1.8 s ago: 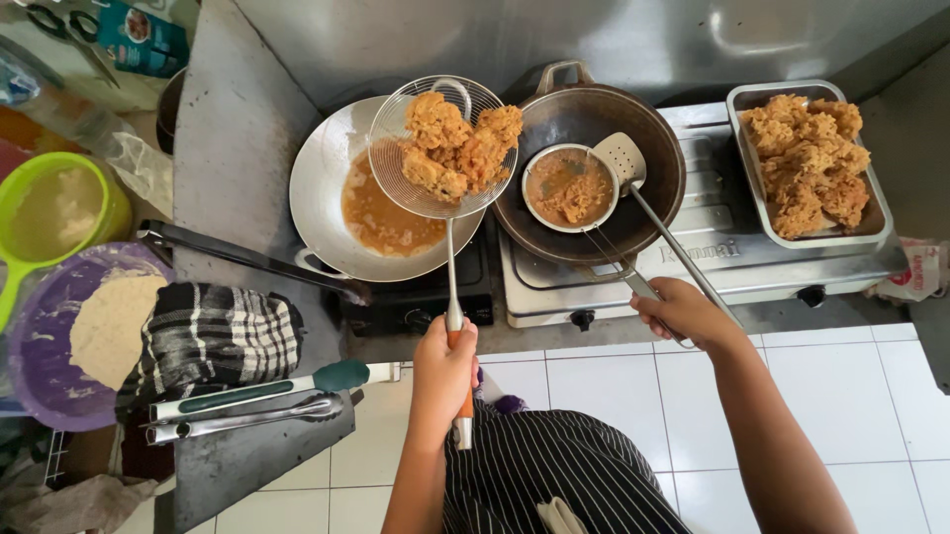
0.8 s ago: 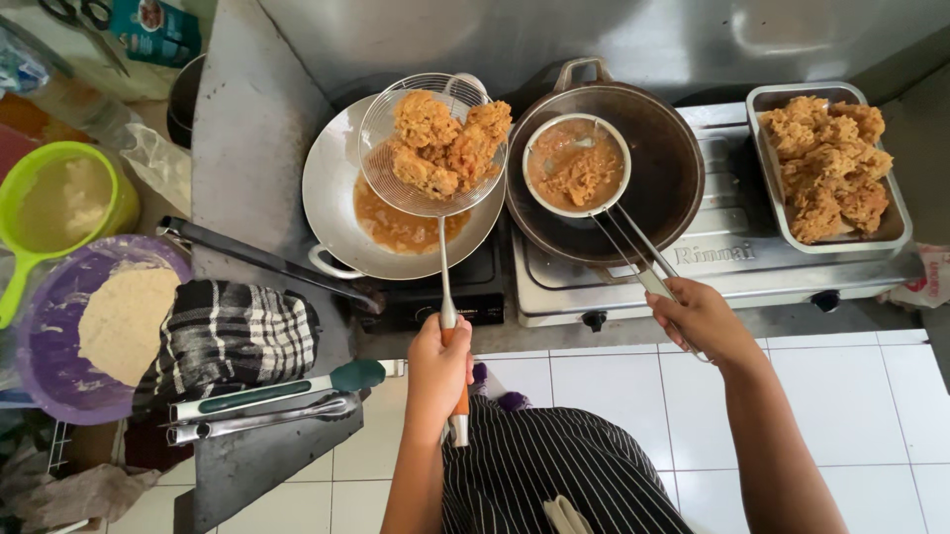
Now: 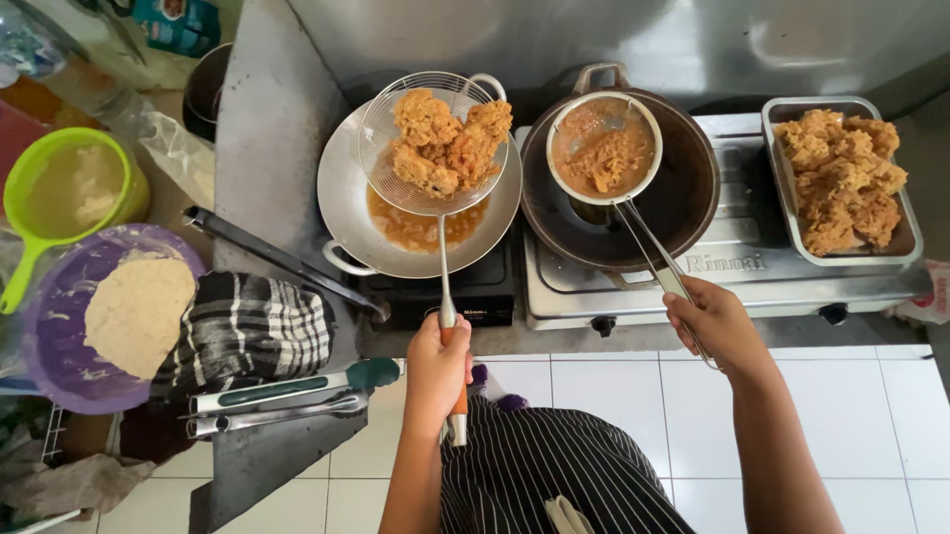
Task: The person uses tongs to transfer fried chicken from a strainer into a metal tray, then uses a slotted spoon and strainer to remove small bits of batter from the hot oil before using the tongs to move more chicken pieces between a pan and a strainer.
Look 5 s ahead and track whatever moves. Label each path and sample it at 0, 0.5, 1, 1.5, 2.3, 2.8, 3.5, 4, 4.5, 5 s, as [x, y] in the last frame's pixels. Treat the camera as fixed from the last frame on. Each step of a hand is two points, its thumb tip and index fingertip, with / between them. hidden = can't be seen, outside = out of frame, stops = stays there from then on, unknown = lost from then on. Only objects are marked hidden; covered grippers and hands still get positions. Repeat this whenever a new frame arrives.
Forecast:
large wire skimmer with orange handle: [439, 203] [420, 204] [394, 196] [362, 196] stops
bunch of fried chicken pieces: [448, 142] [427, 143] [399, 133] [362, 133] stops
small fine-mesh strainer with metal handle: [604, 148] [596, 144] [511, 134] [469, 116] [451, 148] [429, 200] [403, 220] [392, 227] [409, 213] [426, 198]
left hand: [466, 320]/[467, 327] [450, 320]/[451, 323] [426, 315]/[429, 319] [404, 314]/[406, 317] stops
right hand: [665, 297]/[658, 298] [656, 292]/[648, 284] [601, 270]/[595, 268] [559, 234]/[559, 199] [546, 224]/[529, 198] [535, 245]/[515, 219] [528, 273]/[507, 248] [525, 285]/[511, 257] [532, 283]/[519, 249] [546, 284]/[540, 250]

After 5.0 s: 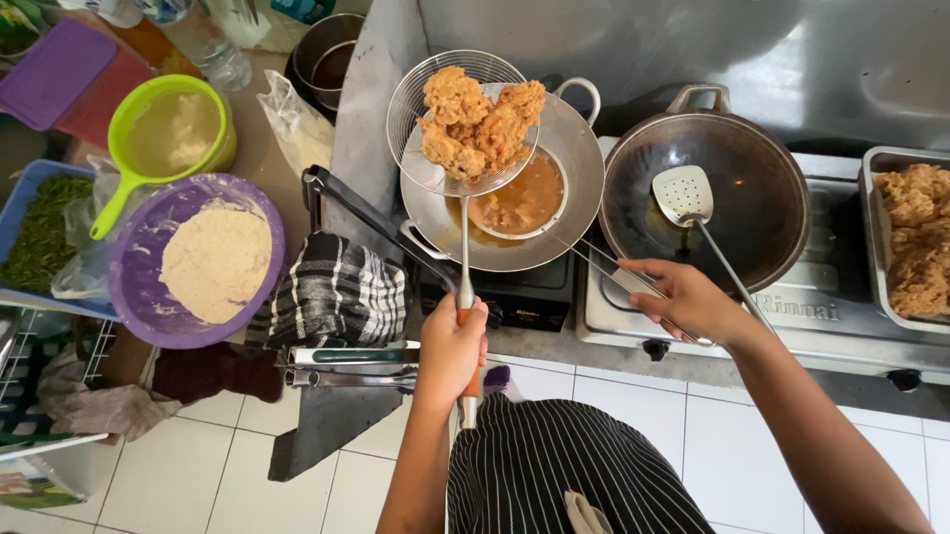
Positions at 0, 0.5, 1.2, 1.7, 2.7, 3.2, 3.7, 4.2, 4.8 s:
small fine-mesh strainer with metal handle: [518, 194] [525, 201] [537, 200] stops
right hand: [628, 301]/[623, 265] [636, 314]/[632, 276] [655, 316]/[650, 278] [656, 321]/[651, 279] [659, 319]/[655, 276] [660, 319]/[655, 276] [663, 315]/[656, 273] stops

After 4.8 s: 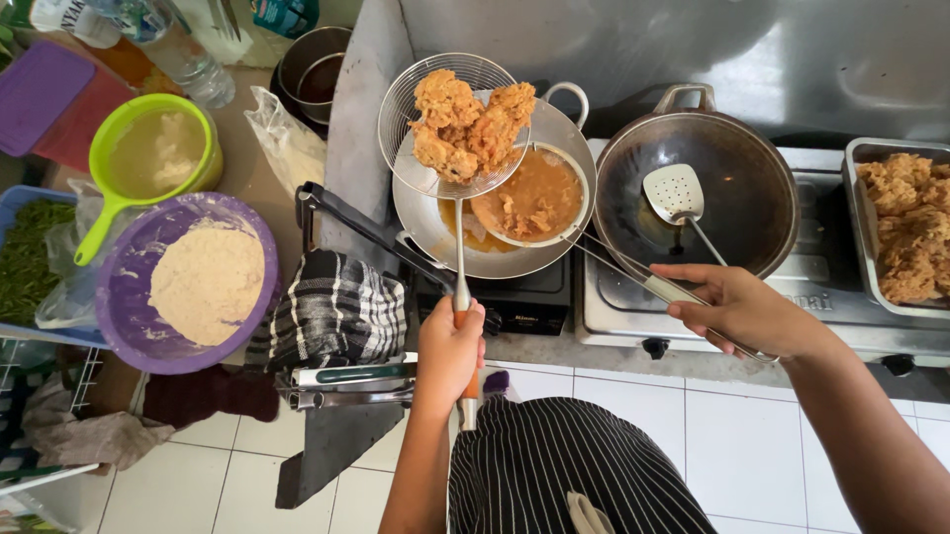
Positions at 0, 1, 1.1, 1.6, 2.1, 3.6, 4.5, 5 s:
right hand: [668, 311]/[654, 271] [637, 318]/[637, 275] [634, 318]/[634, 274] [637, 318]/[636, 273] [643, 323]/[642, 275] [653, 322]/[651, 280] stops

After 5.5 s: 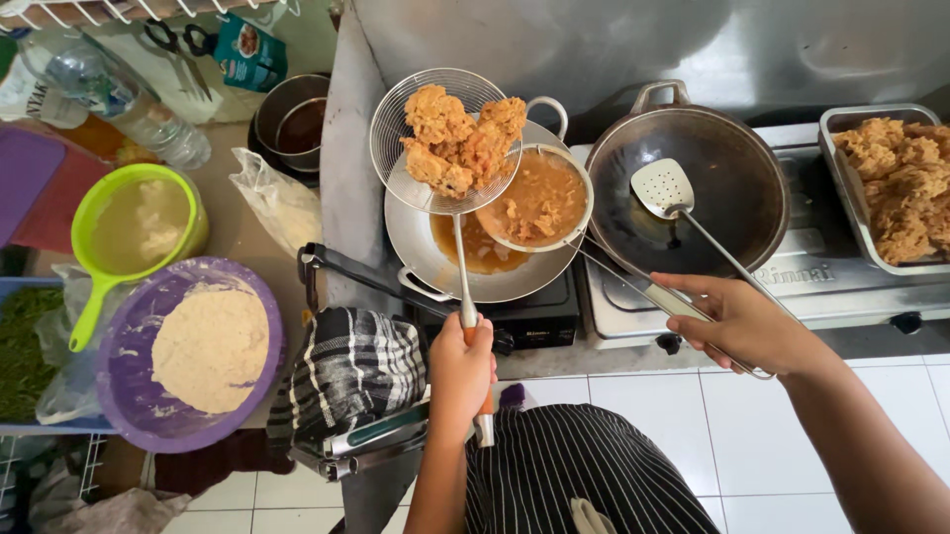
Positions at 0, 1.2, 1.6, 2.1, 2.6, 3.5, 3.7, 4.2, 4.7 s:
left hand: [488, 318]/[487, 328] [501, 323]/[503, 332] [503, 324]/[504, 337] [503, 325]/[504, 336] [501, 328]/[502, 339] stops
right hand: [665, 322]/[655, 277] [674, 310]/[663, 279] [675, 308]/[664, 284] [676, 310]/[665, 287] [674, 312]/[663, 290] [675, 315]/[667, 292] [674, 316]/[664, 290] [670, 321]/[660, 294] [667, 324]/[657, 294]

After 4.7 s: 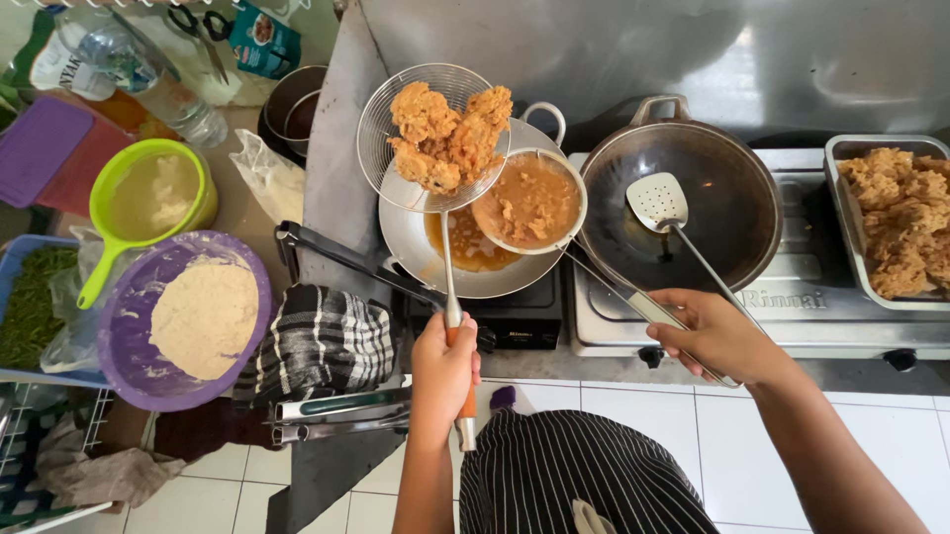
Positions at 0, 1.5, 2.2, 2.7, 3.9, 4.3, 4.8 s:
large wire skimmer with orange handle: [441, 200] [445, 207] [469, 206] [531, 206] [646, 221] stops
bunch of fried chicken pieces: [447, 138] [450, 145] [478, 146] [548, 146] [675, 171] [666, 168] [673, 166]
small fine-mesh strainer with metal handle: [530, 202] [525, 203] [561, 197] [634, 196] [656, 230] [670, 230] [677, 231]
left hand: [472, 315]/[474, 330] [476, 322]/[477, 340] [496, 324]/[497, 339] [546, 326]/[543, 336] [636, 328]/[627, 338] [629, 321]/[623, 331] [633, 317]/[625, 328]
right hand: [644, 329]/[639, 300] [638, 333]/[633, 303] [659, 339]/[657, 306] [693, 352]/[693, 322] [668, 341]/[664, 330] [667, 336]/[661, 326] [686, 333]/[681, 334]

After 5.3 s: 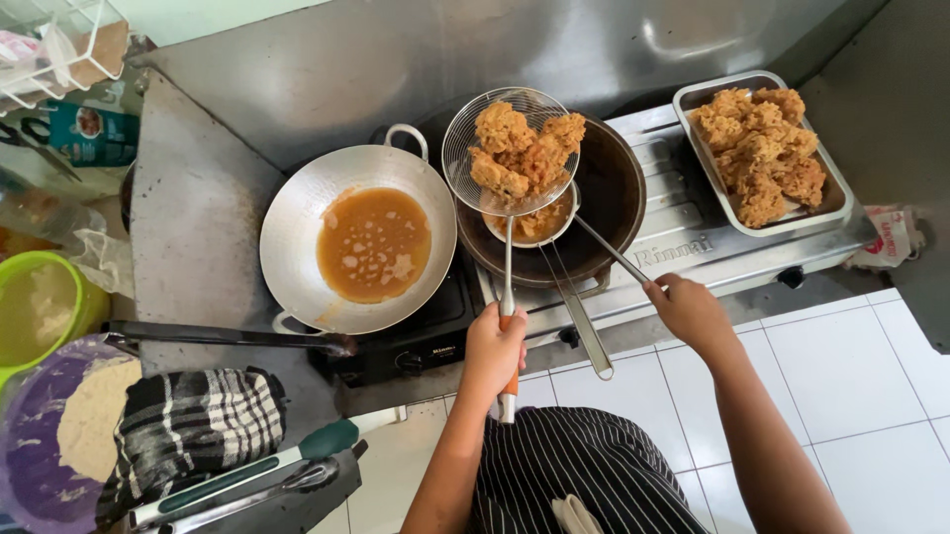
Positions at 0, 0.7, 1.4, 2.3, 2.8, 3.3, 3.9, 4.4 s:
bunch of fried chicken pieces: [522, 150] [514, 148] [512, 150] [528, 154] [536, 148] [541, 152] [540, 155] [541, 160]
slotted metal spatula: [583, 227] [602, 182] [560, 210] [554, 211] [556, 207] [560, 212] [569, 216] [572, 221]
left hand: [524, 311]/[523, 319] [520, 309]/[520, 318] [522, 310]/[522, 317] [526, 304]/[526, 310] [526, 297]/[525, 305] [518, 298]/[514, 309] [511, 304]/[503, 308] [506, 309]/[492, 305]
right hand: [648, 284]/[658, 288] [662, 277]/[672, 275] [643, 296]/[651, 286] [637, 309]/[642, 291] [644, 304]/[651, 289] [648, 305]/[655, 289] [654, 307]/[661, 289] [655, 313]/[661, 291]

